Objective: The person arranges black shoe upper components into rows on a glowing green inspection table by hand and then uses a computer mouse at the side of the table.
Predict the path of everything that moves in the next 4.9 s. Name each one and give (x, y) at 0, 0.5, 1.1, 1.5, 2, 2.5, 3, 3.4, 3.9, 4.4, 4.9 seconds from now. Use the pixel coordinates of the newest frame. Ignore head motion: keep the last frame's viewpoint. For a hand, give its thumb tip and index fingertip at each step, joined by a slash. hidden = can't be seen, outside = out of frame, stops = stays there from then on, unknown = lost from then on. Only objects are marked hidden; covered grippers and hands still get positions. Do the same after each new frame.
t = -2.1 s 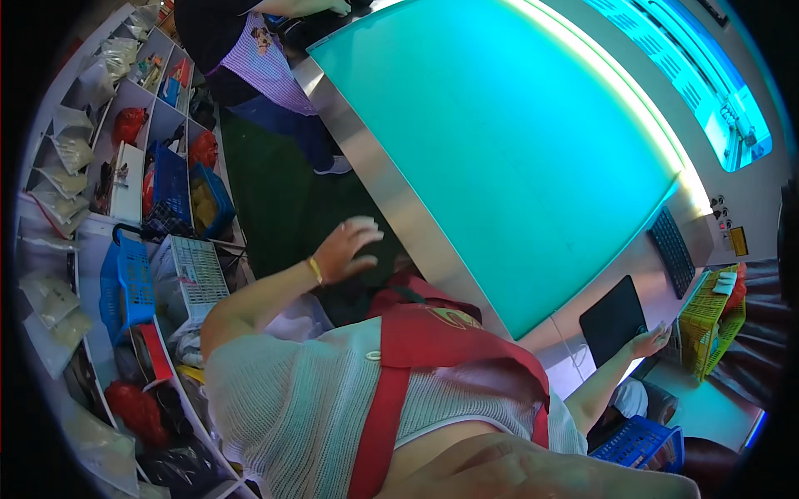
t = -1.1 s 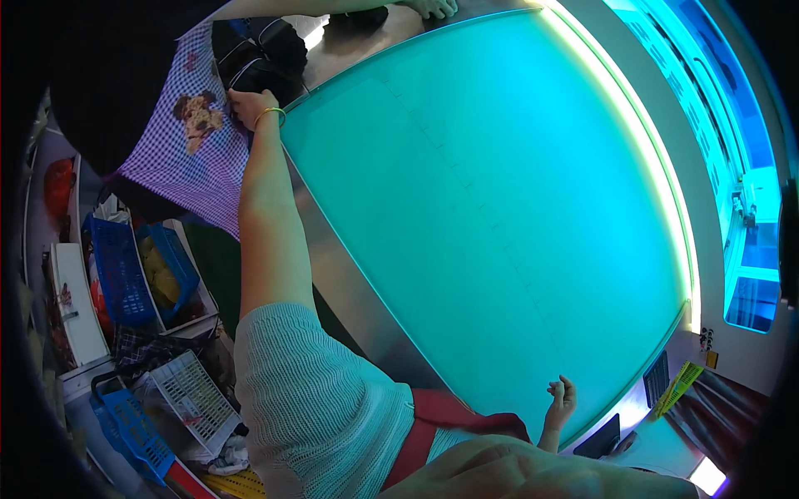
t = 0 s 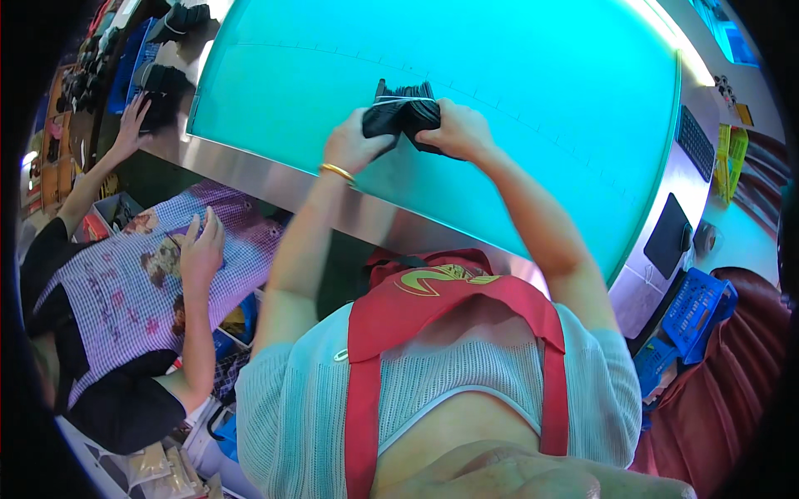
stack of black shoe pieces: (403, 116) (469, 99) (573, 190) (671, 287) (655, 224) (590, 158) outside outside outside (502, 129) (490, 207)
smaller stack of black shoe pieces: hidden (274, 76) (279, 55) (279, 55) (279, 55) (279, 55) (279, 55) (279, 55) (279, 55) hidden hidden
white rubber band: (402, 100) (433, 186) (457, 200) (624, 274) (652, 295) stops
left hand: (390, 140)/(369, 110) (271, 86)/(274, 74) (447, 205)/(445, 194) (615, 274)/(612, 272) (660, 229)/(656, 208) (567, 179)/(577, 134) outside outside (540, 3)/outside (496, 149)/(517, 81) (486, 215)/(488, 195)
right hand: (420, 137)/(440, 114) (482, 114)/(480, 87) (584, 208)/(583, 176) (669, 306)/(673, 284) (655, 246)/(655, 222) (597, 145)/(604, 127) outside outside outside (516, 101)/(525, 78) (498, 201)/(506, 201)

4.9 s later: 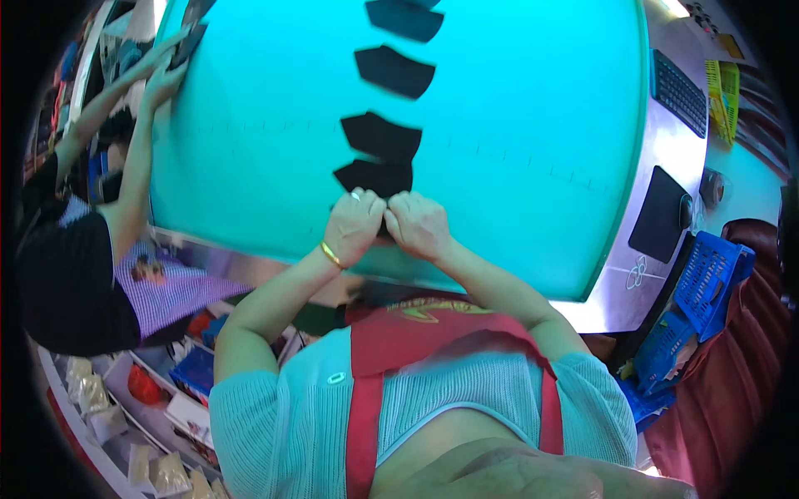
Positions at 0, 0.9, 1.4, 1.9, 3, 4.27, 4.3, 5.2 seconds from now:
stack of black shoe pieces: (385, 222) (490, 41) (460, 255) (563, 6) hidden hidden hidden hidden
black shoe piece: hidden hidden hidden hidden (569, 152) (569, 132) (569, 128) (557, 200)
black shoe piece: hidden hidden hidden hidden (553, 218) (548, 252) stops
left hand: (389, 229)/(379, 211) (476, 24)/outside (454, 255)/(462, 237) (482, 212)/(484, 169) (473, 227)/(482, 199) (459, 220)/(474, 191) (457, 220)/(473, 191) (434, 186)/(438, 177)
right hand: (388, 215)/(398, 212) (495, 10)/outside (465, 251)/(468, 243) outside (533, 234)/(552, 204) (540, 132)/(563, 112) (539, 124)/(564, 105) (493, 245)/(504, 211)

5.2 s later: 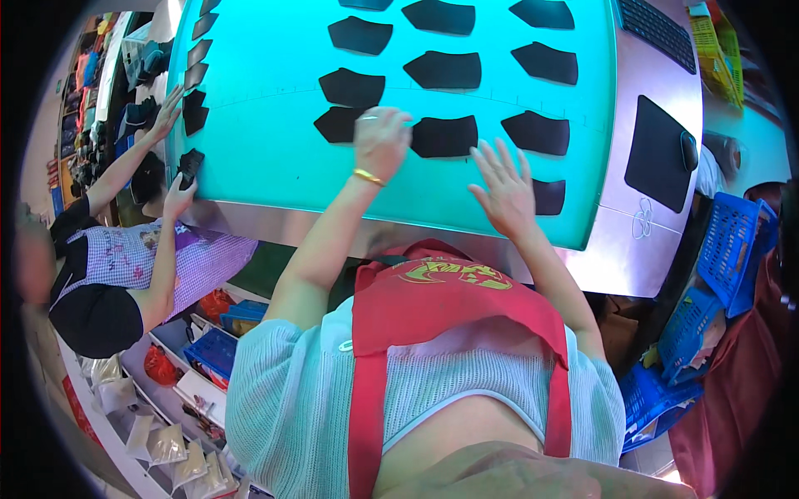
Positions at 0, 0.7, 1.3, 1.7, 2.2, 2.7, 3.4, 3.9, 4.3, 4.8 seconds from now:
left hand: (408, 128)/(409, 118) (368, 107)/(362, 94) (363, 28)/(360, 19) outside outside outside outside outside outside (504, 66)/(509, 57)
right hand: (471, 183)/(478, 147) (431, 109)/(439, 74) outside outside outside outside outside outside (516, 5)/outside (509, 50)/(530, 28)

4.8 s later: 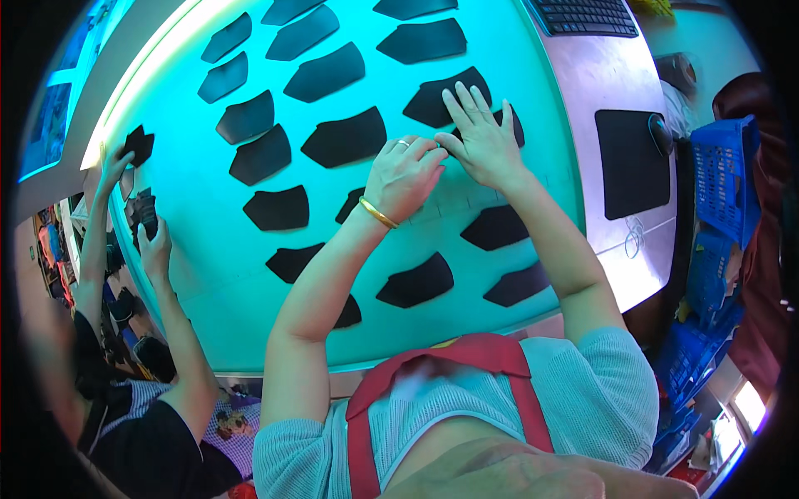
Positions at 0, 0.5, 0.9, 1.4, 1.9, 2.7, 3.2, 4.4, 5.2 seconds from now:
black computer mouse: (660, 133) (660, 133) (660, 133) (660, 133) (660, 133) (660, 133) (654, 130) (642, 114) (642, 109)
black shoe piece: (517, 284) (517, 284) (517, 284) (509, 268) (502, 280) stops
left hand: (440, 168)/(442, 157) (384, 215)/(385, 190) (332, 277)/(323, 266) (336, 313)/(328, 292) (305, 205)/(290, 196) (282, 179)/(270, 168) (395, 334)/(375, 342) (398, 337)/(385, 348) (398, 337)/(385, 349)
right hand: (439, 138)/(449, 94) (485, 200)/(501, 155) (486, 251)/(497, 212) (496, 287)/(512, 255) (507, 298)/(528, 264) (573, 260)/(584, 229) (652, 135)/(669, 116) (634, 118)/(652, 102) (635, 115)/(652, 101)

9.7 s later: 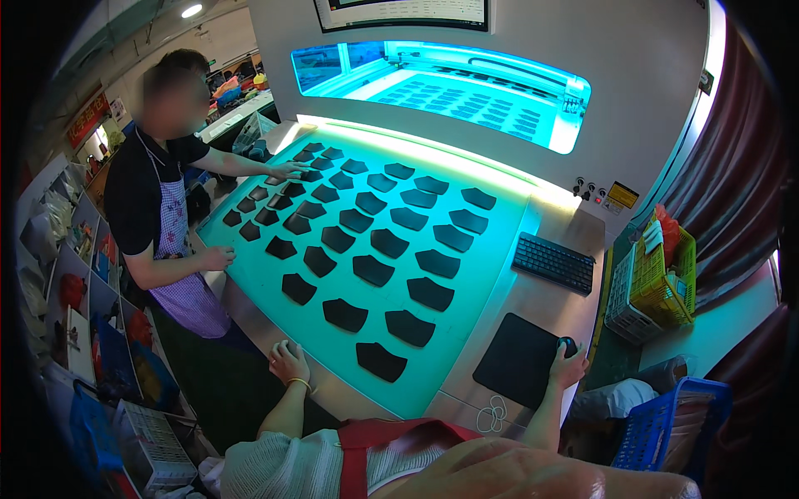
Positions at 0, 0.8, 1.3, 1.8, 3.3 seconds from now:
black computer mouse: (568, 347) (568, 346) (568, 346) (568, 345) (550, 364)
right hand: (564, 346)/(584, 344) (565, 346)/(586, 344) (565, 345)/(585, 343) (566, 344)/(585, 342) (541, 362)/(566, 360)

